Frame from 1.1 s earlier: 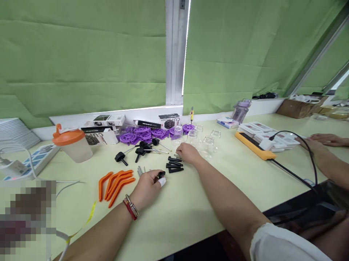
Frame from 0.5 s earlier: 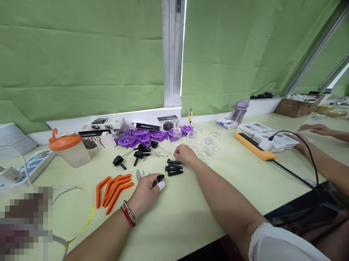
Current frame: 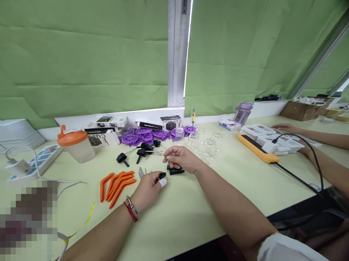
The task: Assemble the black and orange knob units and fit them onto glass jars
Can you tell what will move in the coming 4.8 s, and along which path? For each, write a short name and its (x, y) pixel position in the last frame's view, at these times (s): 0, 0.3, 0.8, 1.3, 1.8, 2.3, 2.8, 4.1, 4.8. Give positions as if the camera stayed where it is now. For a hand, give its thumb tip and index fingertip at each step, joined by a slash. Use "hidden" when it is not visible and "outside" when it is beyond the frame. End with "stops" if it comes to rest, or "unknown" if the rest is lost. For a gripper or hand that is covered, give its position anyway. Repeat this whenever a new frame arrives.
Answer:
black plastic crank handle: (162, 175) (162, 175) (161, 177) (158, 186) (143, 201) (141, 198) (139, 192) (140, 194) hidden
black plastic crank handle: (177, 172) (177, 172) (177, 172) (177, 172) (177, 172) (177, 172) (177, 172) (173, 176) (159, 179)
small metal spring: (166, 162) (164, 168) hidden hidden hidden hidden hidden hidden hidden
left hand: (167, 179)/(164, 185) (167, 179)/(164, 185) (166, 179)/(164, 184) (145, 172)/(147, 168) (138, 184)/(151, 178) (140, 180)/(151, 176) (137, 179)/(150, 175) (143, 172)/(152, 164) (160, 177)/(163, 178)
right hand: (166, 157)/(165, 155) (162, 164)/(163, 162) (164, 177)/(162, 177) (157, 181)/(156, 180) (143, 190)/(139, 194) (145, 188)/(144, 194) (144, 186)/(141, 188) (176, 180)/(175, 177) (165, 165)/(164, 165)

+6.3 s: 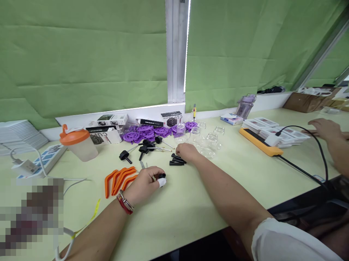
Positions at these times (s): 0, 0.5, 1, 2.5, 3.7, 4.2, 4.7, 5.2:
black plastic crank handle: (160, 176) (161, 176) (161, 176) (160, 176) (160, 176) (160, 177) (159, 177) (160, 185)
left hand: (166, 180)/(166, 180) (166, 180)/(165, 179) (165, 179)/(161, 180) (166, 179)/(163, 179) (165, 179)/(162, 181) (165, 179)/(162, 181) (165, 179)/(164, 180) (152, 171)/(152, 171)
right hand: (182, 155)/(178, 156) (175, 153)/(173, 156) (165, 172)/(161, 175) (189, 158)/(187, 159) (163, 173)/(158, 166) (166, 174)/(160, 172) (163, 180)/(162, 178) (159, 178)/(159, 175)

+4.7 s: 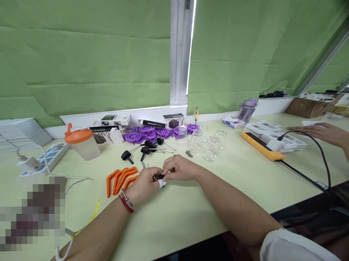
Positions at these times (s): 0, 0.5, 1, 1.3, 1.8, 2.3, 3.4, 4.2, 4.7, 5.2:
black plastic crank handle: (161, 177) (161, 186) (154, 193) (155, 194) (150, 197) (146, 198) stops
black plastic crank handle: (178, 165) (178, 165) (178, 165) (178, 165) (178, 165) (178, 165) (174, 164) (164, 175) (162, 183) (163, 183)
left hand: (166, 180)/(165, 181) (154, 171)/(153, 171) (142, 182)/(144, 186) (144, 185)/(146, 188) (144, 188)/(149, 188) (144, 186)/(147, 188) (148, 173)/(149, 177) (163, 174)/(162, 179) (164, 183)/(157, 190) (164, 184)/(159, 190)
right hand: (164, 181)/(163, 179) (160, 179)/(161, 176) (152, 182)/(154, 183) (153, 182)/(152, 182) (149, 187)/(151, 187) (146, 191)/(149, 183) (177, 169)/(177, 165) (168, 167)/(166, 165) (182, 157)/(178, 158) (181, 157)/(178, 155)

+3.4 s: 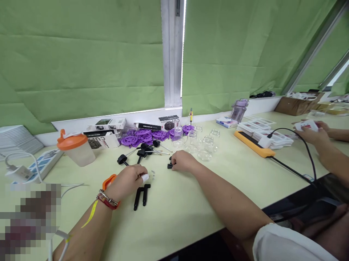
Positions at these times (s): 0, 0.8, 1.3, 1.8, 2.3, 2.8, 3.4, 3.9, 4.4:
black plastic crank handle: (171, 166) (161, 177) (159, 185) (160, 185) (159, 185) stops
left hand: (145, 176)/(146, 180) (160, 177)/(160, 181) (161, 185)/(155, 192) stops
right hand: (174, 170)/(174, 167) (164, 169)/(163, 167) (179, 159)/(175, 159) (178, 158)/(175, 157) (175, 158)/(172, 160) (176, 156)/(173, 158) (164, 179)/(159, 183) stops

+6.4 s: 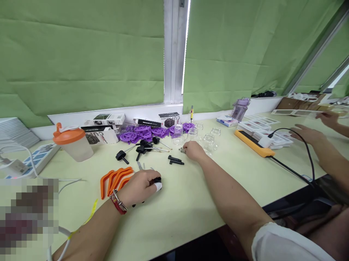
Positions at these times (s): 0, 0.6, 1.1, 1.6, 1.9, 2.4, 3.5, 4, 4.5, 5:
black plastic crank handle: (156, 181) (156, 181) (156, 181) (156, 181) (156, 181) (157, 181) (153, 170) (153, 171) (152, 173) (156, 174)
tangled bunch of metal springs: (182, 151) (182, 150) (182, 150) (182, 150) (182, 152) (181, 153) (161, 163) (159, 166) (159, 161) (181, 151)
left hand: (159, 184)/(155, 189) (159, 184)/(156, 189) (159, 184)/(156, 189) (159, 184)/(156, 189) (159, 184)/(155, 189) (159, 184)/(156, 189) (153, 171)/(158, 166) (155, 171)/(158, 168) (156, 172)/(160, 171) (159, 176)/(160, 176)
right hand: (187, 152)/(184, 151) (184, 148)/(182, 149) (185, 150)/(181, 150) (183, 146)/(184, 150) (184, 148)/(183, 152) (183, 157)/(184, 157) (161, 162)/(162, 165) (159, 167)/(159, 169) (156, 163)/(161, 164) (182, 153)/(183, 155)

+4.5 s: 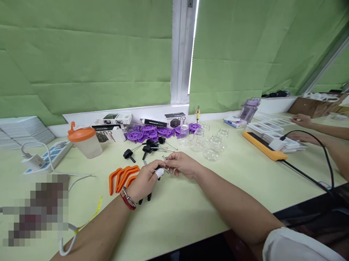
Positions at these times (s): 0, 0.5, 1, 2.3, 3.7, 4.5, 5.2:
black plastic crank handle: (158, 172) (162, 174) (163, 176) (161, 174) (161, 192) (164, 189) (158, 189)
small metal spring: (166, 170) (169, 174) (170, 178) (160, 168) hidden hidden hidden
tangled bunch of metal springs: (165, 160) (186, 151) hidden (186, 155) stops
left hand: (162, 171)/(166, 170) (165, 175)/(166, 175) (165, 179)/(168, 179) (165, 176)/(164, 173) (149, 159)/(151, 162) (153, 165)/(153, 165) (154, 167)/(154, 166)
right hand: (162, 162)/(167, 164) (188, 153)/(189, 155) (173, 172)/(172, 166) (161, 170)/(165, 169) (157, 184)/(158, 181) (153, 185)/(160, 181) (152, 178)/(161, 177)

